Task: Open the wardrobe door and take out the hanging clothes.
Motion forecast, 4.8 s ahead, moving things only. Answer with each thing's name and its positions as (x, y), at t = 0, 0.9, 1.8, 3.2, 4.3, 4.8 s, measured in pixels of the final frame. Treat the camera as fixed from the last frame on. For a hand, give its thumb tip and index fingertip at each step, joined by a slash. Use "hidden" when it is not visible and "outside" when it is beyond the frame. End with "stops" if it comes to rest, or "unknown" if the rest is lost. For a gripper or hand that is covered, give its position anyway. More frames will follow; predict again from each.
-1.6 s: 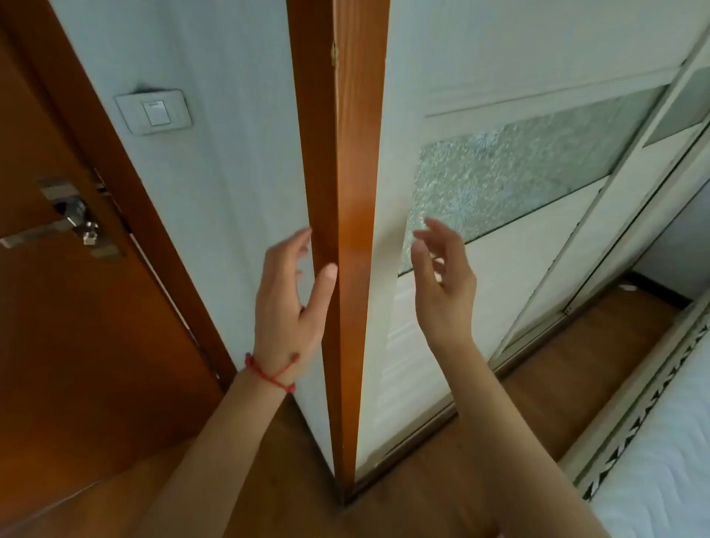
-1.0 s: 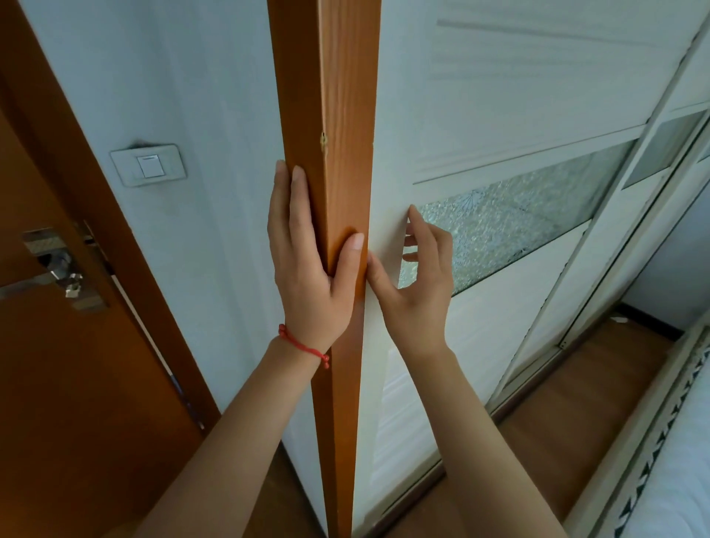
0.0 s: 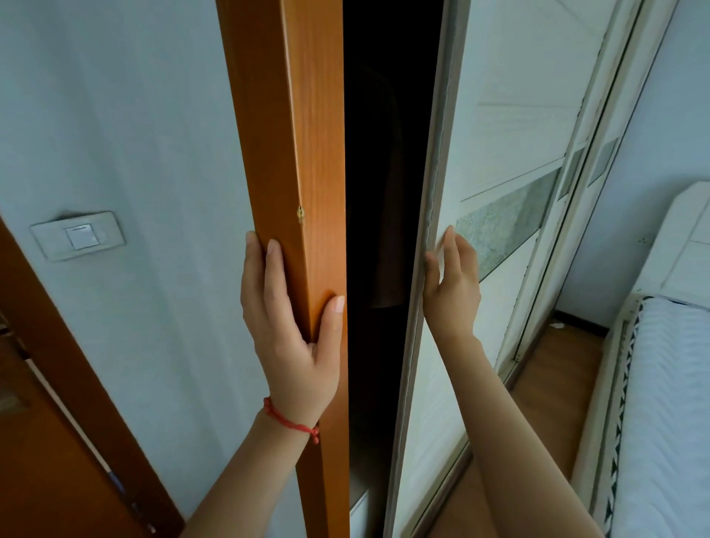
white sliding wardrobe door: (505, 238) (549, 208) (561, 186) stops
gray cat T-shirt on blue hanger: (379, 222) (379, 222) (379, 222) (349, 211) (374, 240) (402, 292)
navy shorts on purple hanger: hidden (446, 179) (446, 179) (434, 184) (451, 203) (474, 256)
left hand: (333, 286)/(272, 244) (331, 285)/(275, 237) (336, 283)/(257, 239) (354, 50)/(346, 56) (385, 106)/(403, 104) (402, 212)/(418, 210)
right hand: (429, 252)/(446, 227) (513, 211)/(521, 201) (412, 199)/(408, 190) (429, 78)/(432, 88) (447, 119)/(443, 133) (480, 218)/(481, 235)

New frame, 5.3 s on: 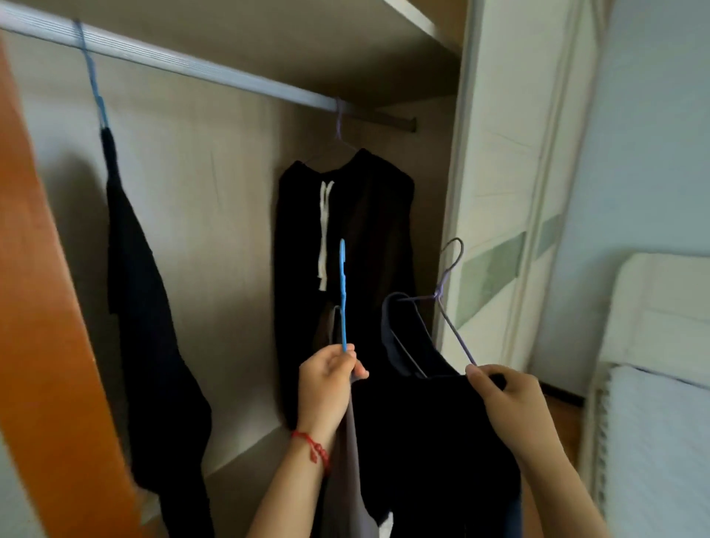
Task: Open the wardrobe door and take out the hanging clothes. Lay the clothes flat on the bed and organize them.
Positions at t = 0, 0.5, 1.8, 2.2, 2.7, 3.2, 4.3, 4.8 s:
gray cat T-shirt on blue hanger: (347, 483) outside hidden hidden hidden hidden hidden hidden
navy shorts on purple hanger: (433, 460) outside hidden hidden hidden hidden hidden hidden
left hand: (352, 348)/(364, 366) (465, 441)/(478, 495) unknown
right hand: (466, 364)/(457, 385) outside unknown

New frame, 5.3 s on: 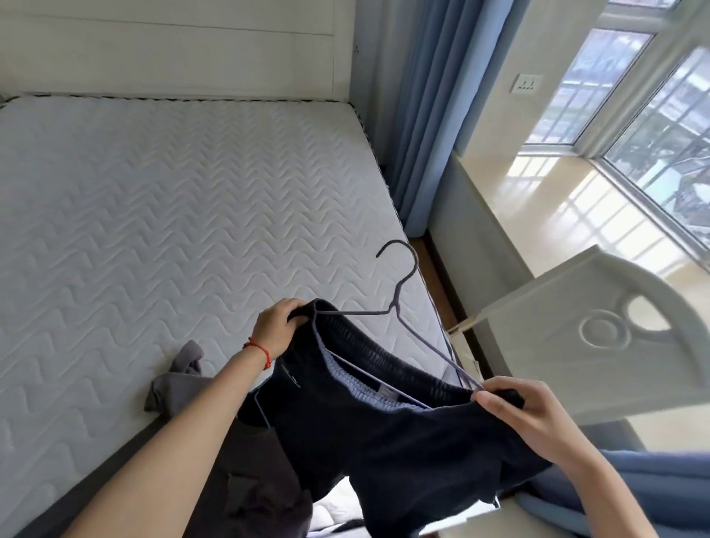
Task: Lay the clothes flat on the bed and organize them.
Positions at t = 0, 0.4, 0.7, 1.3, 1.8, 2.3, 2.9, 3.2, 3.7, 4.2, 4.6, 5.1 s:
gray cat T-shirt on blue hanger: (227, 483) (227, 483) (227, 483) (227, 483) (227, 483) (227, 483) (227, 483) (227, 483) (227, 483) (227, 483) (227, 483) (185, 446)
navy shorts on purple hanger: (388, 444) (472, 464) (548, 488) outside (401, 443) (378, 401) (378, 415) stops
left hand: (302, 316)/(307, 305) (343, 338)/(341, 329) (392, 381)/(387, 369) (376, 410)/(365, 395) (319, 358)/(315, 356) (311, 321)/(306, 322) (350, 385)/(342, 369) (346, 392)/(337, 372) (360, 441)/(344, 427) (370, 488)/(364, 472) (332, 444)/(326, 432) (214, 398)/(218, 393)
right hand: (474, 392)/(467, 399) (585, 384)/(598, 384) (687, 391)/outside (644, 373)/(654, 372) (449, 338)/(450, 333) (407, 307)/(410, 304) (390, 360)/(393, 347) (395, 369)/(396, 351) (409, 424)/(413, 404) (429, 470)/(428, 453) (371, 444)/(369, 425) (267, 420)/(269, 410)

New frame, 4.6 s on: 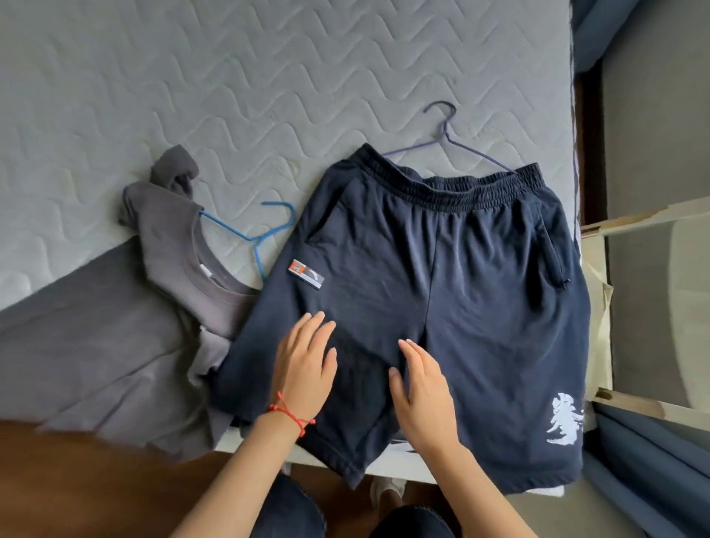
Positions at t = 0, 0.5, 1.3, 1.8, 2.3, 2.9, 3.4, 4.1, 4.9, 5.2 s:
gray cat T-shirt on blue hanger: (122, 338) (178, 365) (167, 366) (125, 337) outside hidden hidden outside (203, 278) (223, 275)
left hand: (331, 345)/(331, 324) (192, 233)/(205, 228) (79, 205)/(82, 208) outside unknown
right hand: (391, 365)/(399, 337) (253, 283)/(263, 270) (215, 273)/(222, 276) outside/(2, 210) unknown

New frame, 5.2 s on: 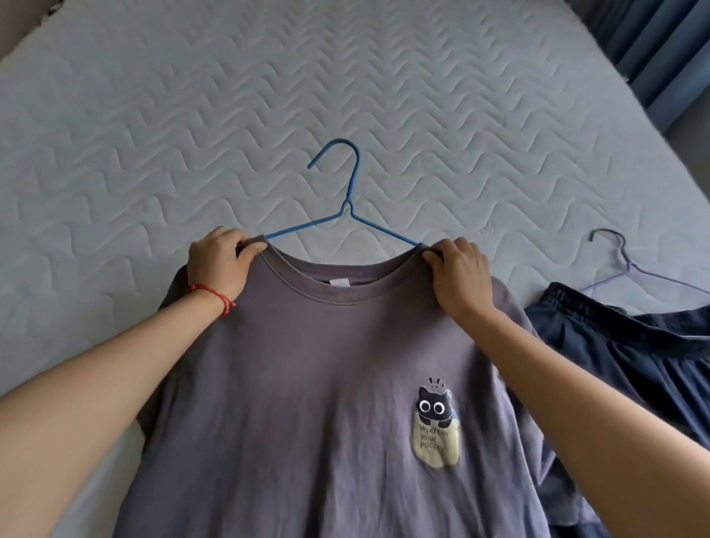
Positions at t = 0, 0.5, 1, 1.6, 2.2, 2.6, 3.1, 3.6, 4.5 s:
gray cat T-shirt on blue hanger: (333, 444) (336, 475) (355, 488) (330, 491) (336, 498) (333, 483) (332, 466) (355, 427) (333, 430)
left hand: (259, 239)/(244, 245) (381, 369)/(369, 340) (390, 384)/(379, 348) (391, 383)/(380, 345) (390, 383)/(380, 346) (390, 383)/(379, 345) (390, 386)/(380, 346) (299, 372)/(292, 340) (182, 347)/(172, 330)
right hand: (431, 246)/(433, 246) (520, 341)/(522, 328) (497, 355)/(517, 372) (644, 432)/(658, 436) (623, 442)/(645, 426) (430, 295)/(440, 280) (415, 265)/(419, 263) (410, 236)/(419, 228) (255, 347)/(265, 319)

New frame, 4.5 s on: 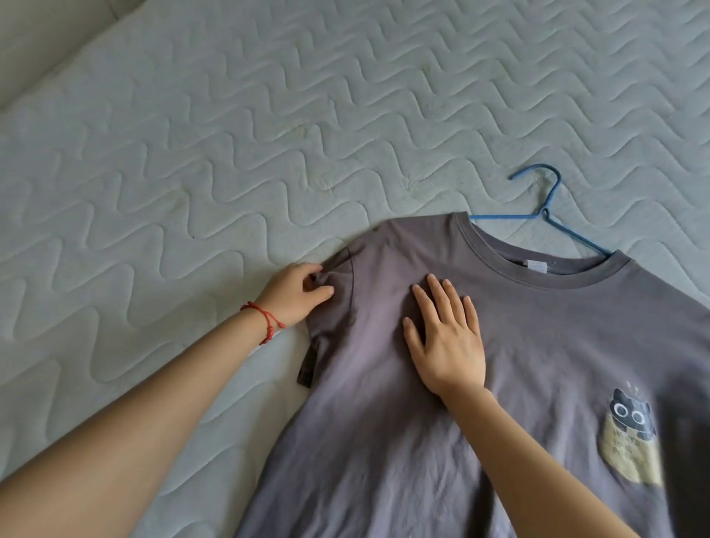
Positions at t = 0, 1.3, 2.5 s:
gray cat T-shirt on blue hanger: (494, 444) (488, 456) (490, 484)
left hand: (332, 292)/(319, 271) (227, 357)/(228, 359) (407, 443)/(408, 391)
right hand: (408, 317)/(416, 288) (424, 315)/(435, 291) (463, 443)/(480, 403)

